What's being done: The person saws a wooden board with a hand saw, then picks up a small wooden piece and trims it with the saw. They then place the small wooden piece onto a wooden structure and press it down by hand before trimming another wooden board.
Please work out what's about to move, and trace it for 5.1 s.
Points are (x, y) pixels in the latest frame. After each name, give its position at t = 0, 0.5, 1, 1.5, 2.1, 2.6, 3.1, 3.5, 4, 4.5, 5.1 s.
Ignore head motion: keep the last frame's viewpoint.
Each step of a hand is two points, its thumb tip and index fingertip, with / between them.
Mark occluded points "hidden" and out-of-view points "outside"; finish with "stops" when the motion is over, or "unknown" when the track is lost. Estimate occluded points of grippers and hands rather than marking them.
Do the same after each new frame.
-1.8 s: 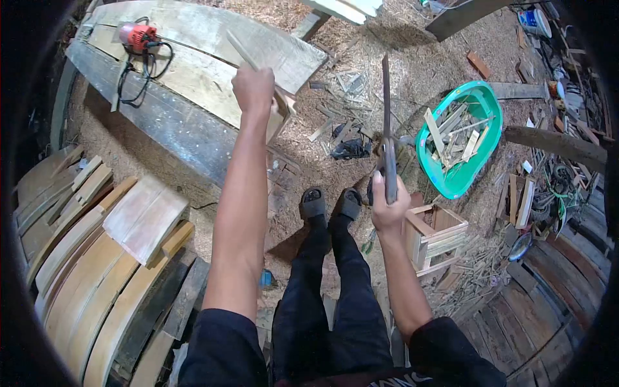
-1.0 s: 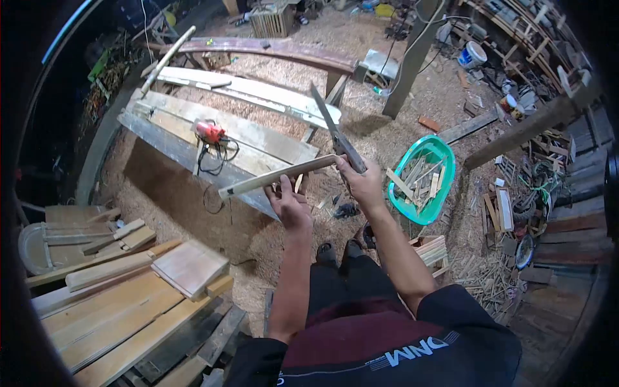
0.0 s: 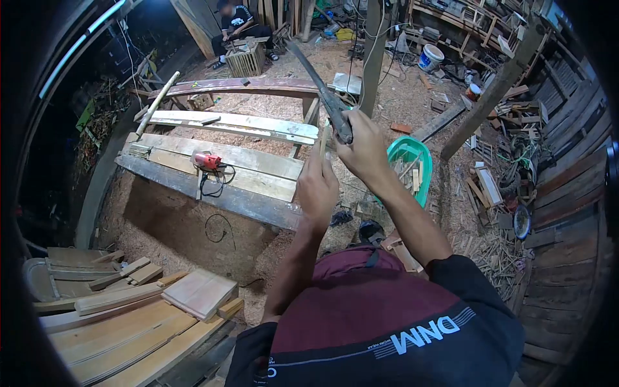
hand saw with dark handle: (324, 94) (296, 121) (300, 105) (317, 107) (311, 124) (328, 130) (386, 143) (422, 219) (454, 257) (466, 247) (507, 261)
narrow pale wooden slat: (322, 155) (311, 165) (304, 168) (318, 154) (303, 163) (313, 172) (358, 181) (386, 235) (417, 259) (433, 257) (428, 220)
left hand: (325, 156)/(320, 142) (307, 152)/(315, 177) (303, 147)/(313, 171) (316, 155)/(325, 162) (304, 163)/(303, 175) (326, 167)/(321, 167) (371, 183)/(364, 177) (402, 246)/(398, 234) (430, 275)/(429, 262) (443, 275)/(435, 260) (430, 178)/(434, 198)
right hand: (339, 134)/(343, 119) (328, 128)/(327, 129) (318, 123)/(319, 120) (328, 131)/(332, 128) (337, 129)/(330, 128) (341, 147)/(344, 146) (399, 171)/(396, 166) (432, 246)/(431, 238) (456, 282)/(453, 274) (468, 273)/(463, 269) (498, 275)/(494, 273)

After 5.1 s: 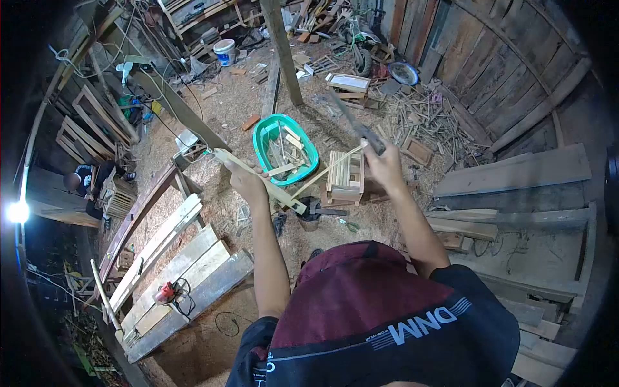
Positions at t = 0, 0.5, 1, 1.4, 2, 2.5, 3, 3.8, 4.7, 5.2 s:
hand saw with dark handle: (358, 126) (413, 124) (395, 128) (412, 114) (428, 129) (451, 139) (445, 145) (379, 183) (364, 183) (359, 192)
narrow pale wooden slat: (261, 181) (329, 178) (356, 181) (361, 163) (358, 168) (371, 182) (378, 185) (342, 202) (353, 170) (349, 173)
left hand: (225, 162)/(250, 164) (325, 144)/(332, 149) (363, 159)/(367, 172) (361, 163)/(366, 173) (357, 169)/(365, 175) (366, 171)/(375, 185) (377, 182)/(382, 188) (342, 205)/(342, 202) (353, 170)/(352, 167) (348, 174)/(347, 168)
right hand: (362, 143)/(362, 144) (391, 136)/(392, 131) (376, 145)/(373, 146) (383, 128)/(382, 129) (398, 129)/(392, 133) (396, 146)/(404, 146) (399, 149)/(405, 149) (376, 196)/(376, 204) (372, 168)/(372, 166) (351, 172)/(352, 169)

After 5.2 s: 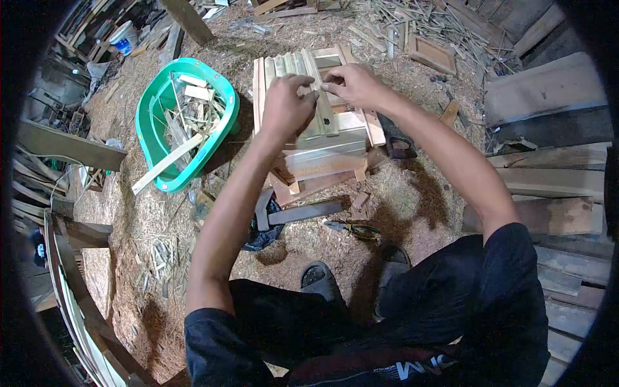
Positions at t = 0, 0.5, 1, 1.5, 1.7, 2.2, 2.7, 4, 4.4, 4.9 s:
narrow pale wooden slat: (320, 92) (327, 90) (327, 90) (329, 89) (328, 90) (327, 91) (328, 92) (346, 108) (342, 103) (338, 98)
left hand: (315, 96)/(307, 80) (336, 141)/(319, 90) (336, 138)/(321, 93) (338, 137)/(323, 94) (337, 139)/(326, 95) (331, 149)/(328, 100) (335, 148)/(329, 104) (349, 178)/(351, 130) (343, 162)/(345, 118) (332, 156)/(341, 110)
right hand: (324, 88)/(326, 82) (328, 86)/(334, 88) (332, 89)/(336, 94) (330, 88)/(333, 91) (328, 85)/(332, 90) (326, 87)/(333, 93) (330, 61)/(332, 47) (333, 52)/(332, 49) stops

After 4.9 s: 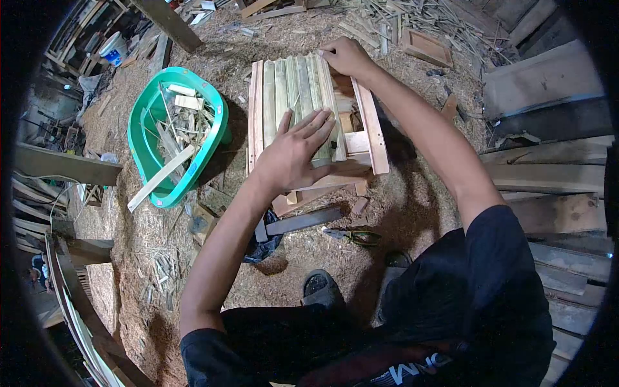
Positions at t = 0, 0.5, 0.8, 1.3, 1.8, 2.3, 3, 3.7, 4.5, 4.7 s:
hand saw with dark handle: (395, 143) (395, 143) (395, 143) (395, 143) (395, 143) (395, 143) (386, 125) (424, 70) hidden hidden
narrow pale wooden slat: (330, 103) (329, 103) (326, 104) (324, 105) (323, 106) (347, 79) (363, 112) (370, 69) hidden hidden
left hand: (326, 168)/(332, 117) (326, 165)/(330, 119) (325, 164)/(328, 119) (317, 167)/(330, 124) (318, 164)/(328, 119) (343, 94)/(347, 58) (371, 121)/(370, 101) (375, 80)/(371, 53) unknown
right hand: (318, 53)/(321, 51) (319, 52)/(320, 46) (333, 120)/(330, 114) (345, 147)/(336, 143) (343, 161)/(332, 142) (396, 85)/(390, 70) (390, 162)/(393, 151) (424, 114)/(427, 104) unknown

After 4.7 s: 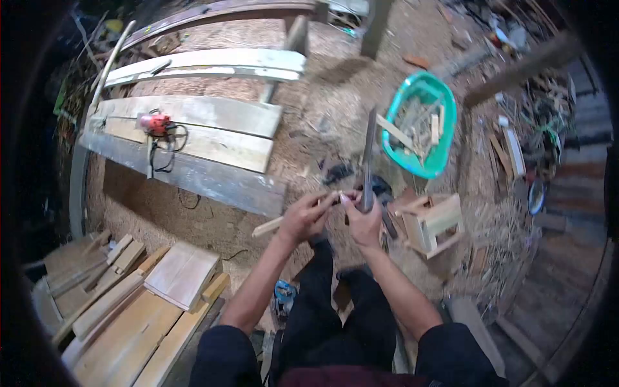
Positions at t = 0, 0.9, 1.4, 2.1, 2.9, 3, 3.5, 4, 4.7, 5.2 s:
hand saw with dark handle: (368, 163) (282, 137) (282, 141) (280, 141) (279, 138) (275, 133) (288, 146) (307, 139) (287, 127) (285, 127)
narrow pale wooden slat: (295, 215) (234, 143) (236, 143) (237, 142) (236, 142) (236, 143) (236, 143) (238, 142) (243, 128) (241, 127)
left hand: (326, 211)/(335, 194) (257, 133)/(260, 120) (257, 135)/(260, 121) (258, 134)/(261, 121) (257, 132)/(258, 120) (257, 135)/(258, 122) (255, 132)/(257, 120) (258, 131)/(259, 120) (245, 104)/(229, 106) (242, 103)/(229, 104)
right hand: (345, 196)/(355, 202) (286, 152)/(292, 159) (290, 155)/(298, 163) (285, 154)/(292, 164) (284, 151)/(291, 161) (279, 146)/(286, 154) (293, 161)/(297, 171) (310, 157)/(313, 170) (292, 138)/(300, 148) (292, 138)/(300, 147)

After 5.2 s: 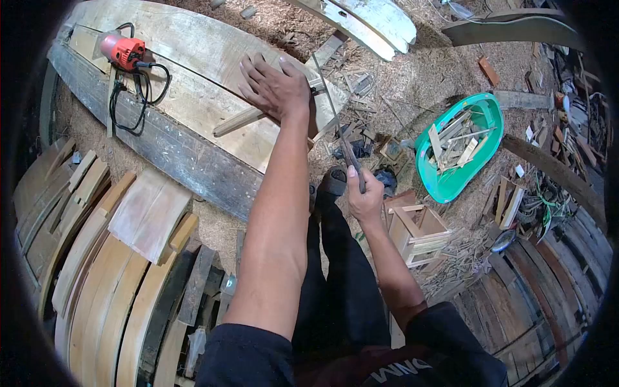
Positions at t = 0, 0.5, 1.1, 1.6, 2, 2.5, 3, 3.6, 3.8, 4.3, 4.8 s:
hand saw with dark handle: (339, 128) (340, 135) (335, 113) (342, 134) (338, 125) (335, 115) (345, 141) (334, 111) (344, 132) (334, 107) (343, 135)
right hand: (350, 170)/(355, 185) (347, 175)/(349, 185) (343, 158)/(347, 171) (350, 178)/(351, 188) (348, 166)/(351, 179) (345, 158)/(348, 170) (352, 182)/(354, 193) (346, 154)/(350, 166) (353, 173)/(354, 185) (346, 149)/(349, 163) (356, 183)/(357, 196)

